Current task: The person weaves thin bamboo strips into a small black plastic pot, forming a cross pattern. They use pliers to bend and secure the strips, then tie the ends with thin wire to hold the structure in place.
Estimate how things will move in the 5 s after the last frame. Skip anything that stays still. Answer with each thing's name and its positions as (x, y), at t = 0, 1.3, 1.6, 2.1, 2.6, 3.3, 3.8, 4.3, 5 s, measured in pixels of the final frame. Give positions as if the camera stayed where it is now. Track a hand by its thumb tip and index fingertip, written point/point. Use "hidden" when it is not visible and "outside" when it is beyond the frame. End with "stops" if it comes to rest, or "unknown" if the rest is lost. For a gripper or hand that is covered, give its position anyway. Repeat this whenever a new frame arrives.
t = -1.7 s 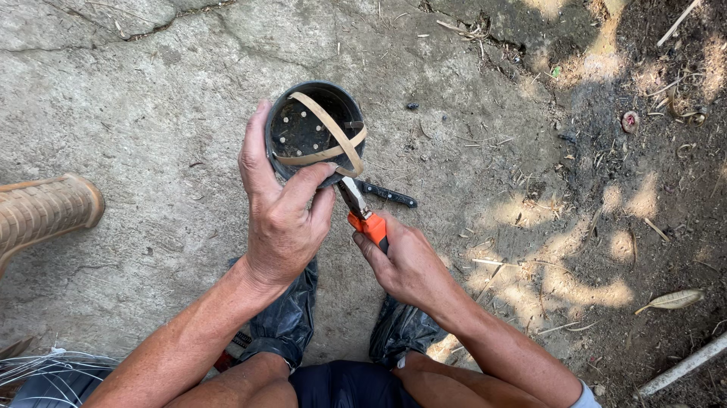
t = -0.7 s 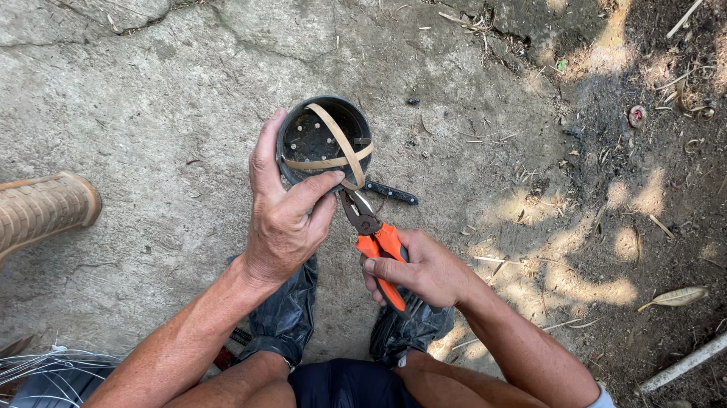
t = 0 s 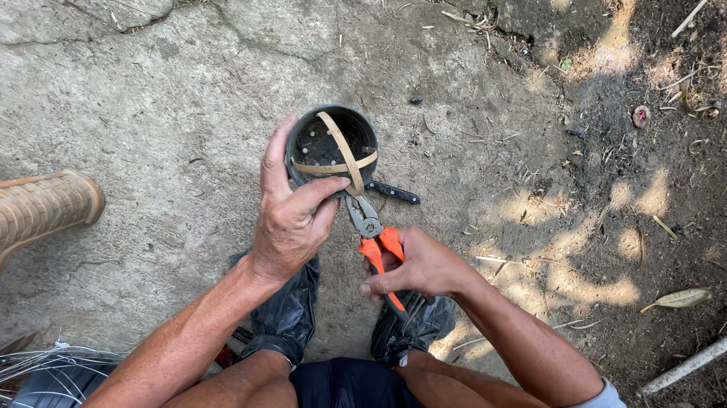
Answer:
small black plastic pot with crossed bamboo strips: (332, 150) (319, 125) (328, 132) (327, 138) (310, 122) (312, 120) (335, 138) (321, 142) (303, 127)
orange-handled pliers: (378, 241) (390, 210) (389, 229) (383, 228) (381, 202) (383, 207) (393, 249) (374, 238) (368, 200)
left hand: (335, 195)/(343, 187) (339, 172)/(341, 157) (340, 182)/(346, 167) (336, 177)/(343, 167) (334, 164)/(336, 148) (333, 164)/(333, 152) (352, 188)/(357, 180) (333, 183)/(347, 171) (325, 165)/(328, 148)
right hand: (365, 290)/(371, 274) (385, 238)/(383, 228) (388, 251)/(368, 235) (383, 247)/(373, 248) (390, 235)/(395, 169) (370, 231)/(371, 223) (400, 269)/(367, 266) (363, 290)/(362, 250) (377, 220)/(378, 163)

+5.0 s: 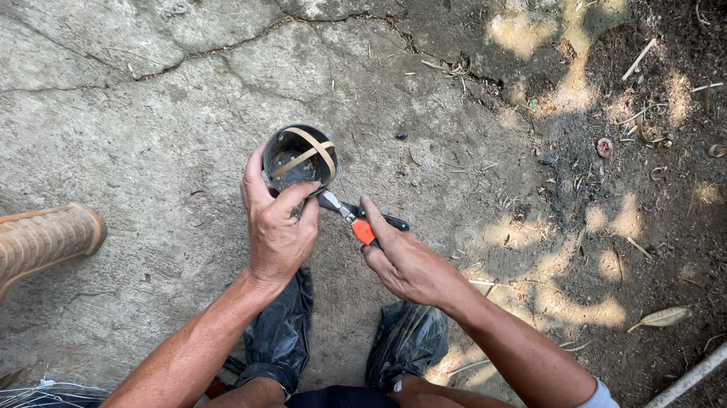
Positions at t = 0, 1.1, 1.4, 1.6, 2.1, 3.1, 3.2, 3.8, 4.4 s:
small black plastic pot with crossed bamboo strips: (299, 161) (312, 164) (295, 156) (288, 149) (299, 153) (301, 149) (297, 145) (292, 139) (310, 153)
orange-handled pliers: (360, 228) (368, 243) (366, 223) (362, 212) (367, 232) (373, 222) (374, 216) (374, 212) (367, 248)
left hand: (319, 195)/(321, 179) (329, 196)/(333, 186) (318, 186)/(319, 172) (313, 177)/(313, 163) (323, 186)/(324, 176) (323, 184)/(327, 172) (323, 180)/(323, 168) (320, 176)/(321, 164) (333, 189)/(333, 183)
right hand: (369, 246)/(368, 192) (360, 285)/(349, 249) (378, 259)/(376, 188) (374, 241)/(376, 180) (354, 253)/(354, 252) (376, 261)/(383, 216) (378, 253)/(389, 178) (373, 235)/(378, 194) (370, 273)/(353, 268)

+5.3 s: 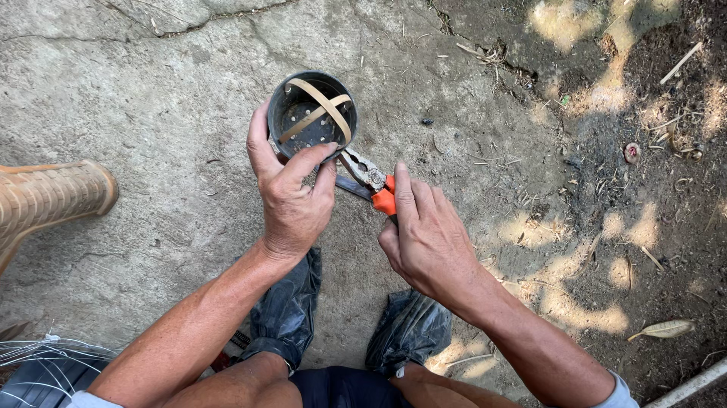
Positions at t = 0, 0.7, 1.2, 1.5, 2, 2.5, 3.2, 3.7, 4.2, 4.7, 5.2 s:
small black plastic pot with crossed bamboo strips: (311, 116) (328, 129) (328, 130) (320, 119) (320, 117) (335, 132) (309, 113) (313, 118) (337, 136) (340, 134) (335, 122)
orange-handled pliers: (385, 195) (386, 230) (389, 221) (387, 202) (388, 203) (390, 230) (388, 190) (388, 201) (390, 236) (396, 227) (399, 210)
left hand: (336, 152)/(338, 140) (352, 169)/(351, 162) (351, 167)/(354, 160) (342, 155)/(345, 145) (343, 154)/(344, 148) (355, 170)/(359, 164) (333, 149)/(338, 136) (336, 152)/(340, 141) (359, 181)/(358, 170) (361, 173)/(363, 165) (358, 164)/(359, 160)
right hand: (394, 227)/(407, 165) (388, 242)/(364, 247) (386, 255)/(385, 228) (395, 235)/(412, 167) (386, 232)/(393, 205) (390, 248)/(372, 251) (393, 227)/(411, 160) (397, 234)/(391, 197) (399, 249)/(366, 253) (389, 256)/(387, 228) (416, 230)/(406, 164)

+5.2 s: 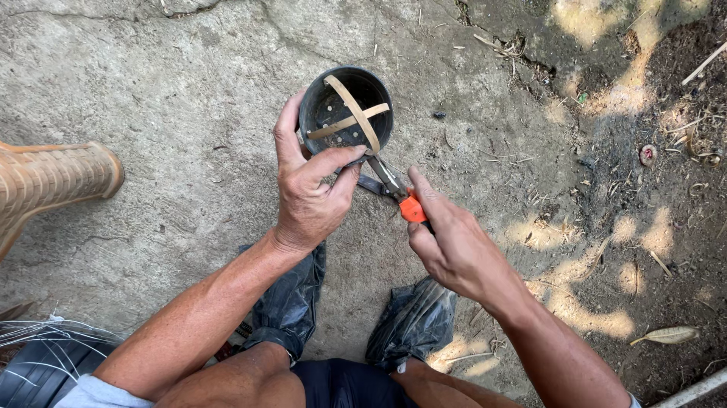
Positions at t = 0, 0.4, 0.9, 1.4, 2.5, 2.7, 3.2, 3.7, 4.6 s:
small black plastic pot with crossed bamboo strips: (345, 112) (365, 127) (370, 130) (367, 133) (389, 189) (392, 202) (394, 214) (396, 222) (389, 245)
orange-handled pliers: (409, 205) (406, 236) (418, 256) (473, 177) stops
left hand: (367, 156)/(369, 152) (376, 178)/(377, 172) (387, 185)/(381, 173) (377, 171)/(368, 157) (384, 218)/(377, 143) (390, 239)/(391, 156) (385, 258)/(396, 172) (385, 264)/(402, 181) (392, 271)/(405, 226)
right hand: (423, 226)/(417, 158) (407, 247)/(377, 235) (403, 288)/(399, 270) (462, 185)/(487, 157) (397, 218)/(428, 152) (401, 220)/(422, 165) (400, 239)/(424, 188) (407, 244)/(431, 193) (402, 254)/(431, 221)

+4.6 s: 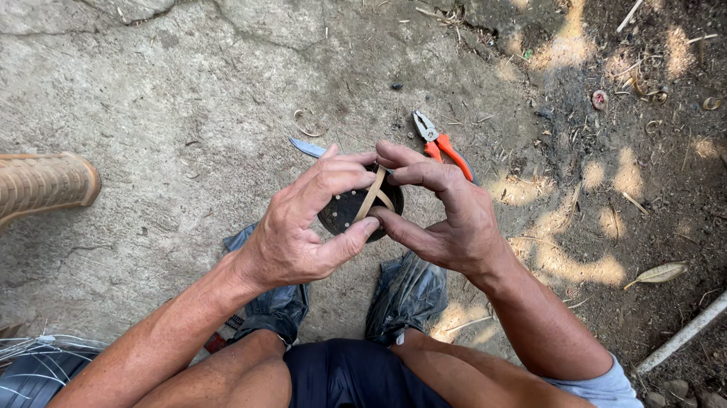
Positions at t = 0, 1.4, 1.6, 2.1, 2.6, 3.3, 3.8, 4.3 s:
small black plastic pot with crossed bamboo strips: (361, 202) (368, 194) (375, 188) (378, 182) (372, 188) (373, 174) (367, 153) (371, 167)
left hand: (369, 228)/(372, 178) (377, 228)/(359, 203) (379, 224)/(360, 197) (380, 224)/(374, 207) (366, 225)/(371, 216) (371, 204)/(366, 200) (355, 148)/(362, 158) (363, 166)/(374, 162)
right hand: (378, 213)/(396, 170) (386, 223)/(382, 206) (389, 216)/(388, 206) (390, 217)/(392, 206) (382, 223)/(380, 215) (384, 208)/(380, 197) (376, 187)/(384, 165) (381, 182)/(385, 174)

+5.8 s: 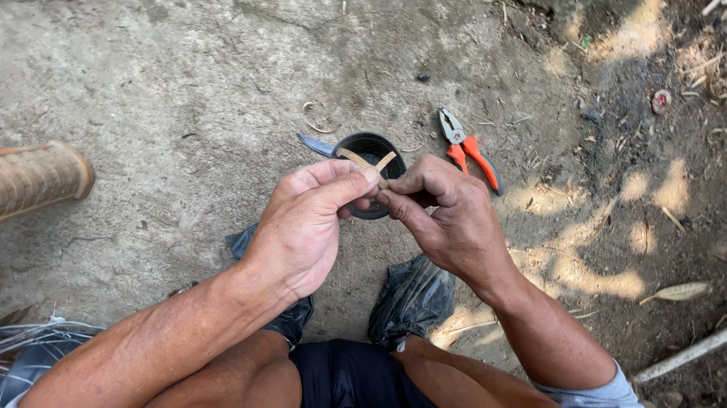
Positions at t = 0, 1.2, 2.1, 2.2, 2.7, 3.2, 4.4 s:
small black plastic pot with crossed bamboo strips: (369, 173) (98, 150) (449, 81) (464, 88) (450, 120) (479, 156) (435, 161)
short piece of thin wire: hidden hidden hidden hidden hidden (505, 273) (457, 181)
left hand: (366, 176)/(371, 180) (89, 173)/(91, 168) (404, 62)/(402, 67) (426, 59)/(425, 65) (423, 108)/(424, 107) (444, 166)/(450, 160) (421, 178)/(437, 185)
right hand: (386, 200)/(397, 195) (298, 151)/(297, 142) (416, 362)/(412, 361) (401, 364)/(397, 365) (409, 353)/(404, 359) (515, 285)/(520, 275) (458, 202)/(468, 198)

